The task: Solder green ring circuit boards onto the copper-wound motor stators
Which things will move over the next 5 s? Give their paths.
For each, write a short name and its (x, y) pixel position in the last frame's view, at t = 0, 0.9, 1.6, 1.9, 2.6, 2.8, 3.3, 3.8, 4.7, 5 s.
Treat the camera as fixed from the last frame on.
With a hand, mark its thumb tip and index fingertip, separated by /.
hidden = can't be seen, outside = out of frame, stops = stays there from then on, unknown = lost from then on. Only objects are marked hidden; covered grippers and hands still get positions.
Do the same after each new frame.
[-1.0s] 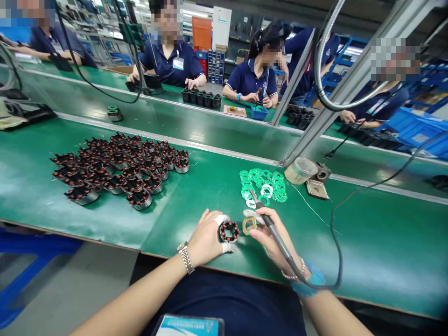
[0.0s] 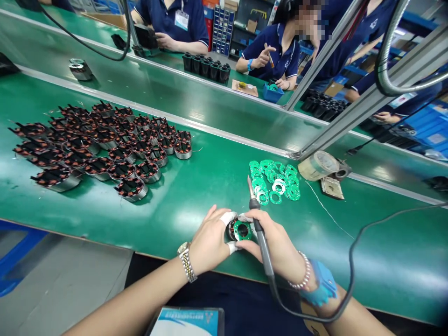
soldering iron: (262, 239) (268, 241) (263, 242) (283, 251) (313, 270) (314, 271) (273, 251) (270, 254) (304, 262) (311, 270)
copper-wound motor stator: (236, 231) (240, 239) (240, 241) stops
green ring circuit board: (242, 230) (242, 236) (240, 238) stops
left hand: (236, 242)/(239, 219) (229, 238)/(236, 226) (241, 227)/(236, 232) (242, 230)/(234, 233) (239, 230)/(233, 233) (239, 230)/(233, 232) (239, 230)/(234, 232) (238, 243)/(234, 247) (235, 239)/(231, 241) (234, 238)/(229, 242)
right hand: (239, 245)/(244, 222) (246, 253)/(249, 224) (247, 232)/(246, 217) (257, 236)/(258, 232) (280, 257)/(269, 252) (280, 258)/(268, 252) (251, 249)/(249, 229) (247, 249)/(251, 231) (273, 250)/(266, 238) (274, 258)/(265, 253)

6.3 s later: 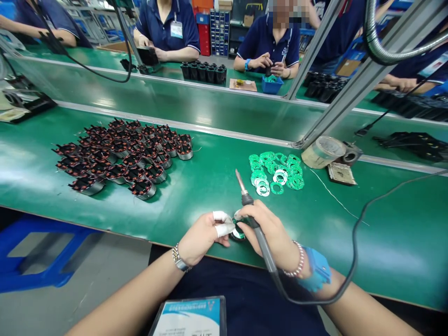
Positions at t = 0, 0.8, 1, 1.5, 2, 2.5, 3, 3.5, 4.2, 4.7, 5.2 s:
soldering iron: (260, 237) (266, 229) (274, 228) (305, 260) (304, 264) (267, 244) (260, 238) (260, 240) (263, 238) (271, 237) (270, 236)
copper-wound motor stator: (239, 230) (239, 228) (240, 227) (238, 226) (237, 226) (239, 227) (239, 227) (239, 226) (241, 225) stops
green ring circuit board: (239, 228) (239, 226) (240, 224) (238, 223) (238, 223) (239, 224) (239, 225) (240, 224) (242, 222) stops
left hand: (239, 227)/(235, 229) (236, 227)/(235, 231) (233, 225)/(231, 228) (233, 222)/(230, 223) (231, 223)/(229, 223) (232, 222)/(229, 222) (226, 228)/(231, 220) (225, 227)/(229, 225) (230, 233)/(246, 221) (226, 233)/(231, 211) (224, 222)/(232, 222)
right hand: (245, 223)/(238, 218) (241, 224)/(242, 214) (248, 218)/(250, 208) (273, 245)/(260, 241) (270, 249)/(257, 242) (245, 244)/(248, 223) (241, 240)/(243, 220) (241, 240)/(242, 220) (243, 239)/(243, 217) (251, 232)/(251, 211) (248, 235)/(248, 214)

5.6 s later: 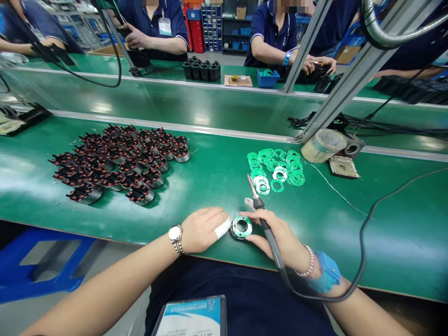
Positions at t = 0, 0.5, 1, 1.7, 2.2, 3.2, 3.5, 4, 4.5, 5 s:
soldering iron: (270, 236) (268, 236) (268, 239) (260, 238) (269, 203) (260, 232) (265, 241) (316, 247) (308, 248) (307, 247)
copper-wound motor stator: (241, 229) (239, 224) (243, 229) (241, 228) (218, 156) stops
green ring circuit board: (242, 226) (239, 221) (244, 226) (242, 224) (217, 152) stops
copper-wound motor stator: (181, 150) (181, 150) (181, 150) (181, 150) (192, 171) (223, 229) (227, 233) (231, 231) stops
left hand: (225, 228)/(232, 224) (230, 236)/(234, 220) (222, 229)/(233, 223) (233, 241)/(236, 226) (200, 163)/(196, 147) (225, 240)/(228, 213) (230, 248)/(229, 217) (234, 244)/(235, 218) stops
right hand: (249, 237)/(246, 215) (250, 231)/(249, 215) (246, 240)/(247, 218) (241, 238)/(241, 218) (262, 196)/(258, 186) (247, 223)/(242, 215) (250, 232)/(246, 228) (286, 236)/(280, 229) (279, 242)/(270, 237) (279, 243)/(271, 237)

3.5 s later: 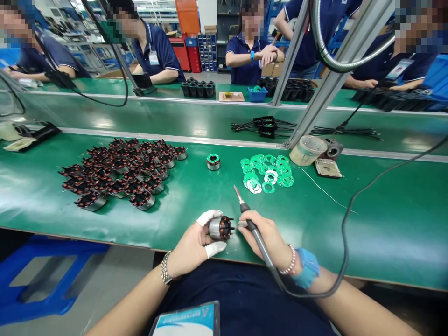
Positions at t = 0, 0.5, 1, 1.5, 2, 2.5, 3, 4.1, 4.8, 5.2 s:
soldering iron: (257, 236) (301, 238) (295, 240) (294, 240) (294, 243) (304, 239) (336, 170) (272, 221) (247, 227) (245, 228)
green ring circuit board: hidden (246, 225) (246, 225) (246, 225) (246, 225) (246, 225) (246, 225) (251, 217) (234, 227) (235, 228)
left hand: (225, 243)/(224, 216) (229, 241)/(229, 217) (228, 242)/(229, 217) (228, 242)/(228, 217) (229, 241)/(228, 217) (229, 240)/(229, 218) (226, 240)/(228, 218) (239, 243)/(232, 216) (235, 241)/(232, 216) (234, 240)/(231, 216)
right hand: (243, 229)/(239, 225) (276, 231)/(270, 224) (270, 237)/(262, 232) (270, 238)/(262, 233) (272, 240)/(261, 235) (280, 235)/(272, 228) (320, 161)/(321, 154) (251, 217)/(255, 202) (226, 240)/(229, 214) (229, 242)/(227, 221)

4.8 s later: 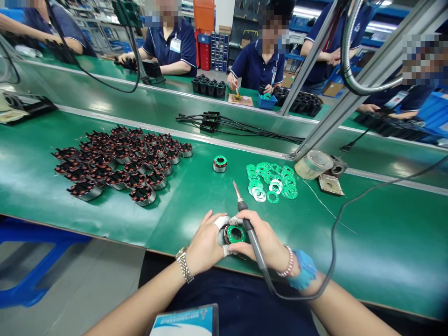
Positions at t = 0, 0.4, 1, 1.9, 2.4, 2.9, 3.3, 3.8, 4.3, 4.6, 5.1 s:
soldering iron: (253, 237) (251, 238) (253, 237) (266, 252) (252, 242) (250, 240) (287, 255) (293, 261) (267, 244) (264, 247) (262, 250)
left hand: (237, 248)/(235, 222) (235, 248)/(234, 222) (234, 254)/(234, 218) (234, 250)/(232, 218) (228, 233)/(226, 231) (234, 231)/(228, 231) (235, 227)/(228, 231) (234, 227)/(228, 232) (235, 226)/(229, 229) (230, 246)/(231, 245) (232, 237)/(228, 237)
right hand: (230, 248)/(236, 221) (233, 250)/(233, 228) (234, 247)/(237, 222) (252, 252)/(251, 236) (238, 250)/(236, 231) (237, 230)/(233, 220) (265, 244)/(259, 234) (268, 252)/(258, 245) (252, 240)/(247, 231) (241, 244)/(237, 229) (241, 242)/(240, 228)

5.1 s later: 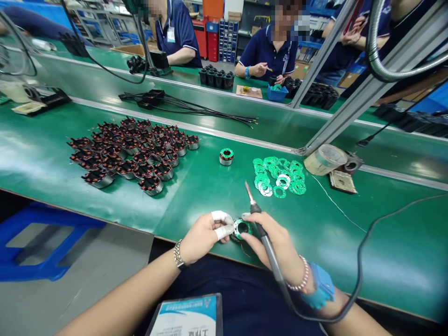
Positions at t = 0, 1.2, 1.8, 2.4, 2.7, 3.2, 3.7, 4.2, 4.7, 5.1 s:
soldering iron: (267, 243) (306, 257) (308, 257) (266, 243) (263, 252) (260, 237) (260, 238) (302, 252) (312, 263) (307, 253)
left hand: (236, 229)/(233, 229) (236, 225)/(232, 228) (236, 223)/(232, 228) (228, 238)/(234, 234) (236, 243)/(239, 242) (241, 233)/(236, 235) stops
right hand: (246, 234)/(245, 221) (276, 245)/(265, 237) (275, 245)/(265, 238) (246, 240)/(242, 224) (245, 243)/(246, 226) (245, 229)/(240, 221) (246, 228)/(241, 223) (275, 243)/(268, 229) (279, 251)/(266, 244) (280, 244)/(273, 232)

